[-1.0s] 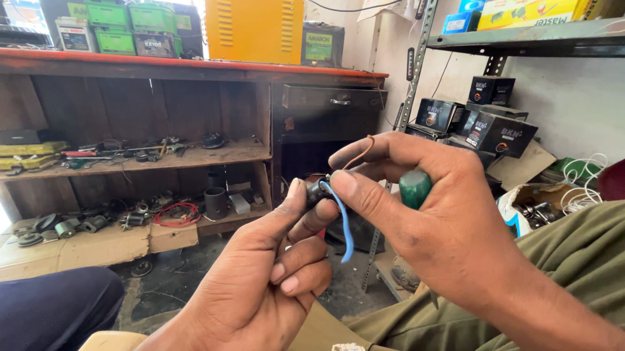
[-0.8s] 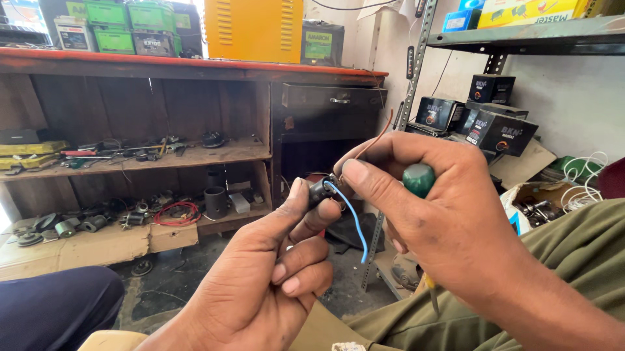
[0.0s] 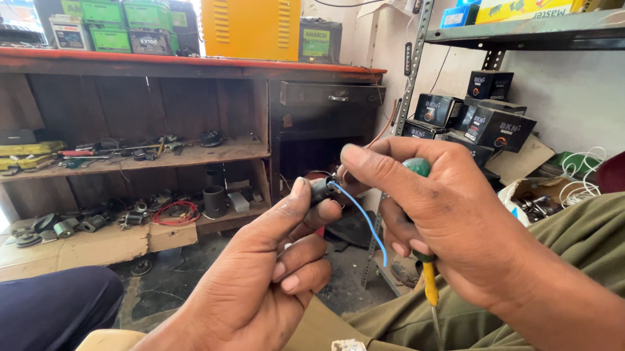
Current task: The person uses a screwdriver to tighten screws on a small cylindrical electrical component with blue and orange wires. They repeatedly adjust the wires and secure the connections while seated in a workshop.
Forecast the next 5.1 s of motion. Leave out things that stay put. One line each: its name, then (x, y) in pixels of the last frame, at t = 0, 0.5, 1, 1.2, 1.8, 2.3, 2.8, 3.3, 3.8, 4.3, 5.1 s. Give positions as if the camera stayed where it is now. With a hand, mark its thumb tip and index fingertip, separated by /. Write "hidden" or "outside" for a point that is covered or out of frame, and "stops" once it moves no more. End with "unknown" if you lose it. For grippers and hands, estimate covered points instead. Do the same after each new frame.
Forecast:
small cylindrical component with blue and orange wires: (320, 190) (324, 194) (319, 188) (319, 188) (316, 191) (316, 190) (335, 174) (331, 182) (324, 186) (324, 192) (333, 184)
green-handled screwdriver with yellow shaft: (417, 173) (420, 170) (414, 170) (413, 172) (400, 189) (402, 189) (416, 175) (410, 180) (405, 183) stops
small white plastic piece: hidden hidden hidden hidden hidden hidden hidden hidden (289, 255) (290, 257) (285, 269)
left hand: (293, 185)/(313, 198) (297, 188)/(319, 197) (293, 186)/(315, 198) (294, 187)/(315, 197) (290, 189)/(311, 202) (292, 190)/(310, 194) (305, 188)/(337, 173) (305, 197)/(326, 203) (296, 197)/(325, 203) (290, 202)/(306, 226) (290, 249)/(300, 224)
right hand: (359, 158)/(352, 182) (357, 167)/(356, 186) (356, 170)/(350, 185) (354, 170)/(350, 185) (344, 174)/(342, 211) (336, 197)/(340, 184) (352, 172)/(343, 167) (347, 179)/(342, 175) (340, 186)/(335, 171) (336, 193)/(329, 179) (346, 182)/(343, 174)

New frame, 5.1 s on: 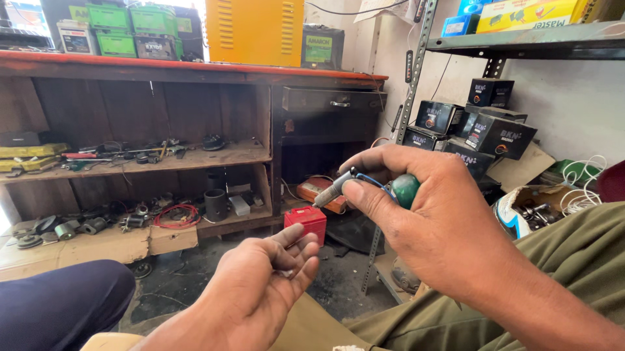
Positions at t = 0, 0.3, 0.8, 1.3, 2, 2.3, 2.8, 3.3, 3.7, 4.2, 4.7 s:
small cylindrical component with blue and orange wires: (334, 189) (333, 188) (335, 186) (337, 183) (339, 184) (325, 199) (320, 205) (318, 208) (320, 215) (326, 211) (321, 217)
green-handled screwdriver with yellow shaft: (405, 191) (406, 190) (407, 189) (407, 189) (407, 191) (398, 202) (408, 193) (409, 186) (404, 194) (396, 199) (392, 206)
small white plastic piece: (285, 274) (287, 257) (290, 227) (309, 206) (313, 204) (303, 253) hidden hidden hidden hidden hidden
left hand: (291, 254)/(301, 229) (291, 213)/(312, 210) (277, 205)/(311, 211) (302, 208)/(326, 191) (301, 207)/(325, 187) (300, 193)/(333, 204) (299, 198)/(323, 208) (298, 200)/(321, 217) (302, 200)/(323, 217) (303, 197)/(324, 212) (302, 193)/(325, 216)
right hand: (348, 187)/(344, 180) (348, 187)/(343, 178) (349, 186)/(344, 177) (352, 183)/(348, 172) (352, 187)/(349, 170) (341, 201)/(334, 180) (345, 185)/(343, 174) (352, 180)/(338, 186) (336, 203)/(328, 202) (343, 201)/(339, 201) (342, 209)/(340, 206)

